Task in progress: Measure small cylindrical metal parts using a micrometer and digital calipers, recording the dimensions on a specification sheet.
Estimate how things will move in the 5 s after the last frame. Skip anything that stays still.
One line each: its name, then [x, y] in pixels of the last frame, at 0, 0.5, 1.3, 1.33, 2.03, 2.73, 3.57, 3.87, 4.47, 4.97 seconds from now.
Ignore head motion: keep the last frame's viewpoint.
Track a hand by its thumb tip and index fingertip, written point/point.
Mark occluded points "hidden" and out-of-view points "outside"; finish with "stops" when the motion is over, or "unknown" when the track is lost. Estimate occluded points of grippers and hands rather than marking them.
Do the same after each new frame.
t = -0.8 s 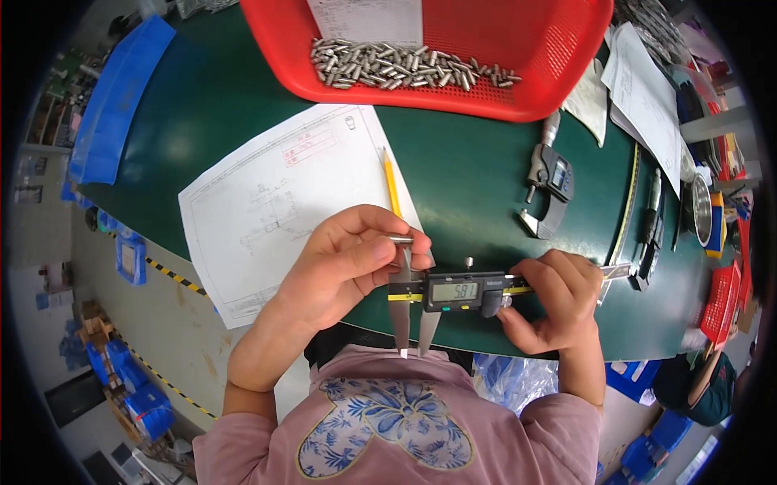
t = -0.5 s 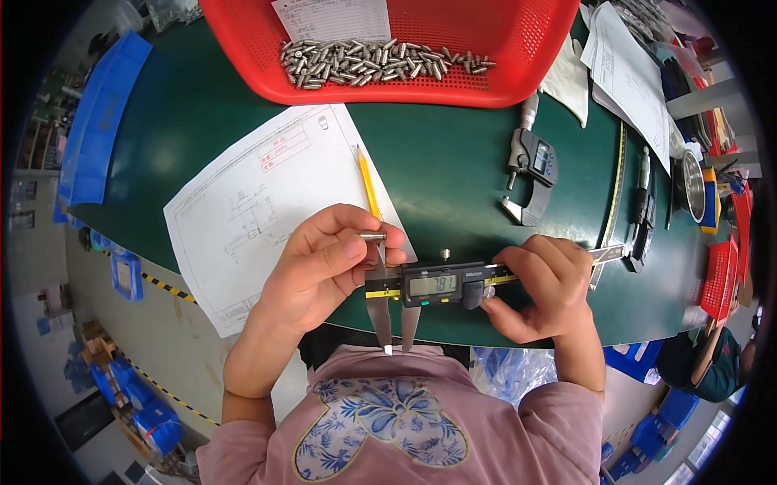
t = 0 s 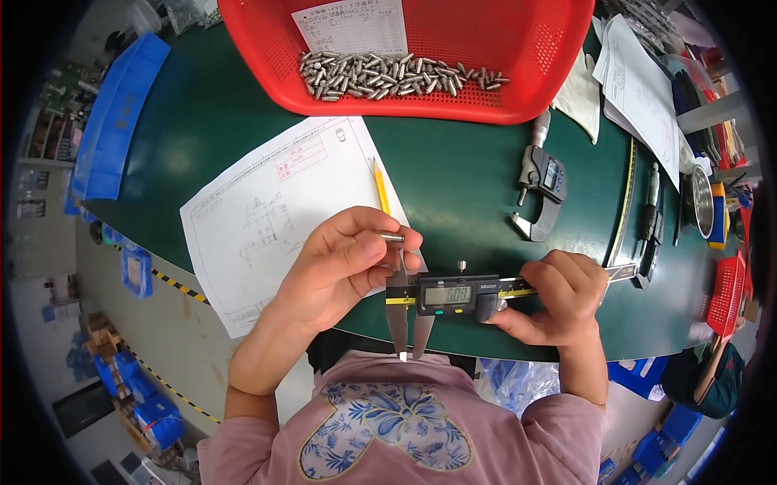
small cylindrical metal pin: [392, 238] [376, 232] [393, 245] [393, 246] [400, 250] [393, 246] [394, 250] [397, 251] [389, 245] [318, 86]
left hand: [372, 243]/[393, 225] [355, 237]/[376, 215] [370, 251]/[397, 226] [370, 251]/[398, 226] [375, 256]/[402, 232] [367, 254]/[395, 229] [371, 257]/[397, 233] [373, 257]/[400, 232] [365, 247]/[393, 227] [327, 91]/[329, 80]
right hand: [484, 308]/[534, 281] [484, 304]/[549, 282] [495, 306]/[533, 276] [495, 306]/[533, 277] [504, 307]/[529, 276] [494, 307]/[528, 276] [490, 309]/[530, 277] [501, 307]/[527, 275] [490, 306]/[524, 273] [483, 314]/[538, 288]

